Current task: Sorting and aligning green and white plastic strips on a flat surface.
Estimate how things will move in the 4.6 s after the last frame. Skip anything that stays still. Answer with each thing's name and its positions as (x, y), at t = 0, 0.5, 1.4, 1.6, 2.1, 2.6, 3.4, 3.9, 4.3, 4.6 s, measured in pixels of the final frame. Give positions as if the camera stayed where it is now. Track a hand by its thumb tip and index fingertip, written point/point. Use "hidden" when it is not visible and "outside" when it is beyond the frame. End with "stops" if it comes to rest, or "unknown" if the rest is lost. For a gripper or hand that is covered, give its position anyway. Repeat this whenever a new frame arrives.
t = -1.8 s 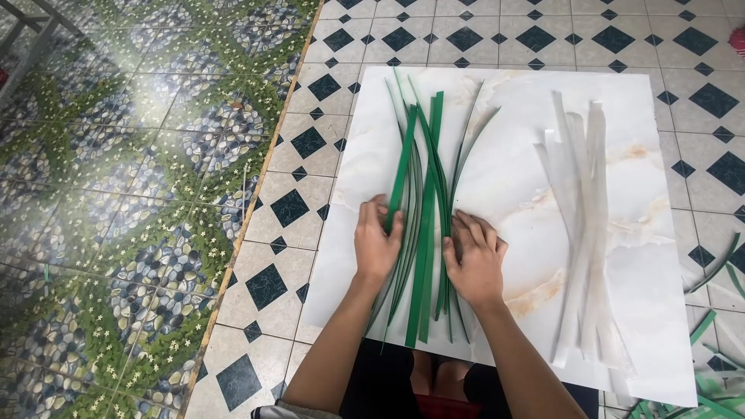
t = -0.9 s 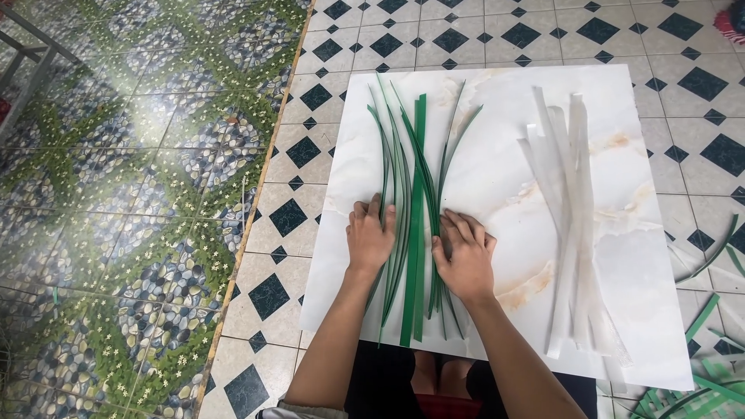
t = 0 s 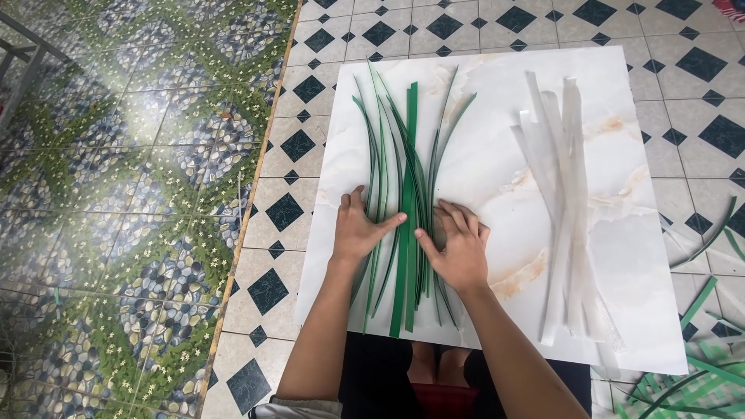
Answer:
large bundle of green plastic strips: (405, 204) (409, 200) (389, 197) (384, 194) (386, 194) (383, 195) (467, 194) (518, 146) (480, 174) (464, 182)
bundle of white plastic strips: (568, 212) (568, 212) (565, 213) (580, 208) (597, 202) (587, 193) (563, 216) stops
left hand: (403, 216)/(361, 188) (368, 210)/(364, 200) (408, 212)/(372, 187) (393, 209)/(372, 188) (403, 210)/(372, 186) (398, 207)/(369, 196) (432, 242)/(429, 220) (517, 204)/(492, 220) (484, 205)/(457, 225) (474, 211)/(458, 234)
right hand: (419, 231)/(433, 211) (433, 229)/(439, 213) (553, 236)/(586, 221) (577, 228)/(597, 217) (566, 208)/(618, 204) (541, 208)/(589, 174) (441, 193)/(433, 177) (460, 117)/(475, 150) (420, 167)/(435, 188) (419, 182)/(428, 209)

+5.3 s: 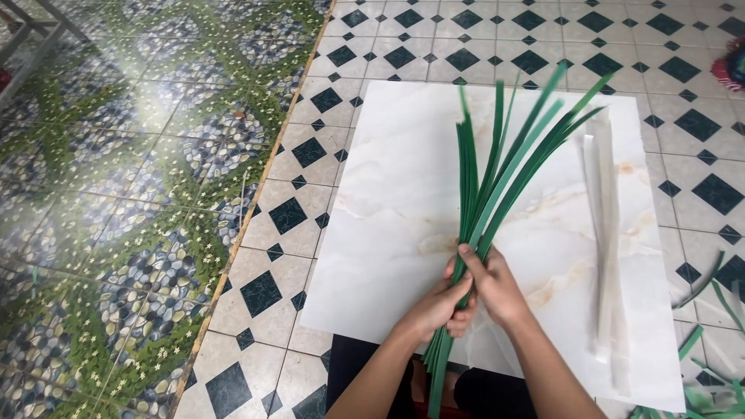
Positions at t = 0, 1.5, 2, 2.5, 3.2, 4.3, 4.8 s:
large bundle of green plastic strips: (474, 239) (487, 249) (487, 250) (488, 250) (484, 249) (494, 254) (489, 248)
left hand: (470, 268)/(473, 302) (417, 249)/(406, 245) (464, 267)/(462, 260) (413, 235)/(413, 230) (461, 254)/(463, 254) (479, 271)/(480, 262) (474, 270)/(466, 264)
right hand: (461, 245)/(454, 253) (466, 255)/(475, 249) (471, 258)/(476, 252) (466, 259)/(469, 258) (477, 254)/(484, 249) (489, 260)/(493, 252) (480, 249)/(483, 243)

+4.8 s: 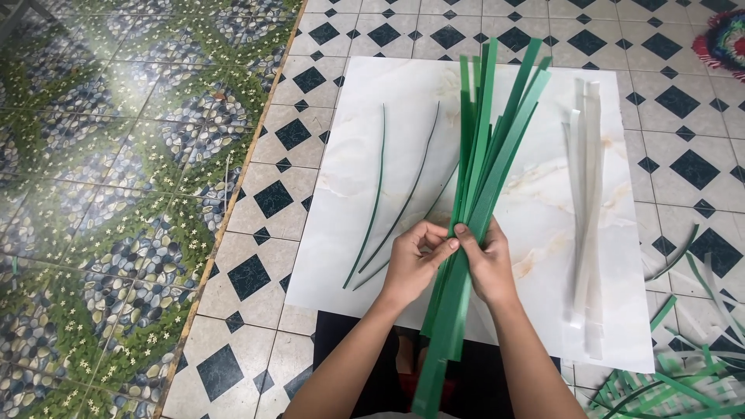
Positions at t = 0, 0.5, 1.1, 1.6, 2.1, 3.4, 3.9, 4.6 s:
large bundle of green plastic strips: (471, 221) (608, 228) (578, 258) (565, 276) (700, 319) (656, 309) (583, 290) (591, 299)
green plastic strip: hidden (489, 218) (445, 219) stops
light green plastic strip: hidden hidden hidden (539, 209) (487, 238) (461, 227) (440, 226) (440, 226)
left hand: (456, 243)/(449, 238) (454, 247)/(451, 247) (477, 262)/(466, 247) (515, 304)/(516, 296) (431, 262)/(442, 263) (424, 265)/(425, 258) (541, 345)/(532, 339) (450, 256)/(446, 248)
right hand: (463, 223)/(465, 217) (588, 228)/(590, 226) (559, 269)/(556, 269) (553, 284)/(550, 272) (684, 311)/(675, 305) (639, 304)/(630, 317) (562, 289)/(561, 297) (581, 293)/(573, 289)

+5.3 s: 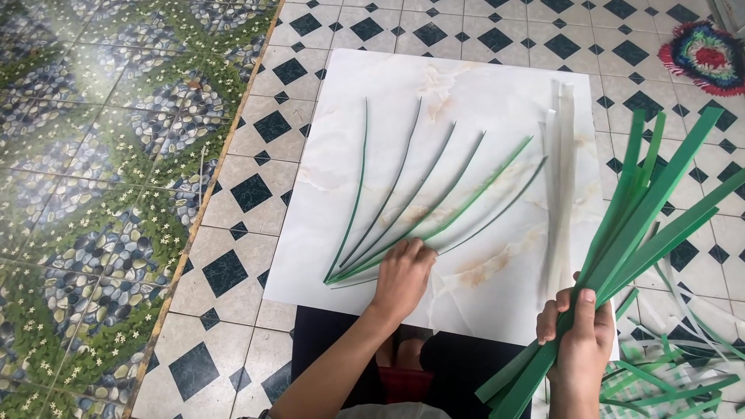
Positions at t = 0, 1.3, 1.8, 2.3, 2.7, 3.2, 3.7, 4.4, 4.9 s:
large bundle of green plastic strips: (594, 285) (427, 243) (640, 218) (575, 202) (565, 208) (561, 208) (551, 210) (551, 210) (539, 211)
light green plastic strip: (439, 227) (439, 227) (439, 227) (439, 227) (439, 227) (439, 227) (439, 227) (418, 223) hidden
green plastic strip: (452, 247) (429, 230) (429, 230) (429, 230) (429, 230) (429, 230) (429, 230) (428, 217) hidden
left hand: (423, 259)/(427, 265) (452, 262)/(449, 279) (439, 280)/(439, 255) (408, 284)/(416, 283) (407, 285)/(415, 283) (407, 285)/(414, 283) (408, 285)/(414, 283) (391, 253)/(333, 209) (377, 247)/(372, 237)
right hand: (590, 290)/(573, 279) (403, 406)/(406, 414) (620, 247)/(622, 282) (570, 211)/(574, 233) (545, 228)/(587, 227) (540, 235)/(583, 223) (529, 231)/(569, 214) (553, 222)/(577, 216) (529, 235)/(554, 220)

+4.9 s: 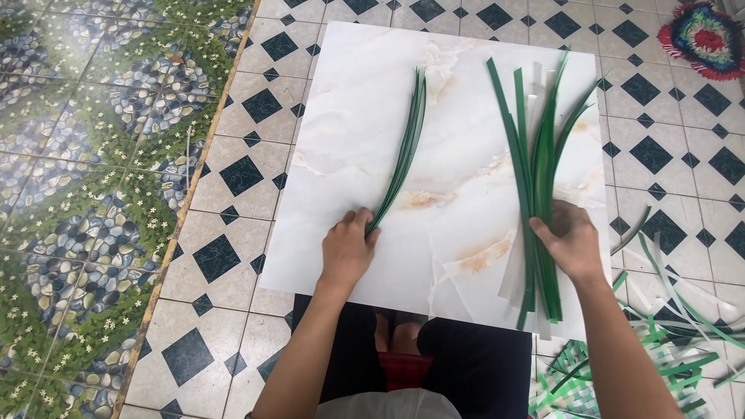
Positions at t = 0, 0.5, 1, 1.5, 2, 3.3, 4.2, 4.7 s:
large bundle of green plastic strips: (541, 196) (500, 192) (497, 191) (509, 188) (536, 176) (498, 164) (502, 174) (489, 172)
small bundle of green plastic strips: (397, 180) (445, 177) (464, 179) (453, 170) (451, 169) (415, 157) stops
left hand: (376, 233)/(371, 223) (455, 220)/(436, 196) (470, 221)/(457, 203) (453, 208)/(447, 191) (451, 204)/(447, 186) (418, 184)/(417, 171) (422, 179)/(417, 167) (422, 179)/(418, 167)
right hand: (531, 220)/(556, 205) (504, 216)/(515, 205) (469, 212)/(514, 201) (504, 204)/(519, 202) (540, 198)/(546, 194) (499, 170)/(473, 179) (509, 189)/(487, 211) (493, 185)/(475, 207)

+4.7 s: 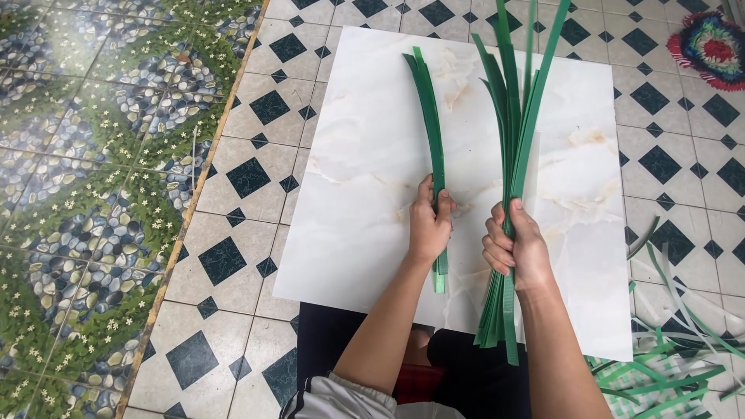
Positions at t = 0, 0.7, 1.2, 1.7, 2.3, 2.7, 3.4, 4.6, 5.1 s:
large bundle of green plastic strips: (513, 186) (506, 177) (499, 180) (500, 180) (493, 184) (485, 190) (493, 185) (467, 194) (464, 198)
right hand: (518, 200)/(499, 222) (509, 185)/(490, 209) (502, 192)/(484, 216) (503, 193)/(482, 217) (495, 198)/(478, 221) (487, 203)/(472, 224) (497, 200)/(478, 222) (459, 206)/(459, 218) (460, 203)/(455, 213)

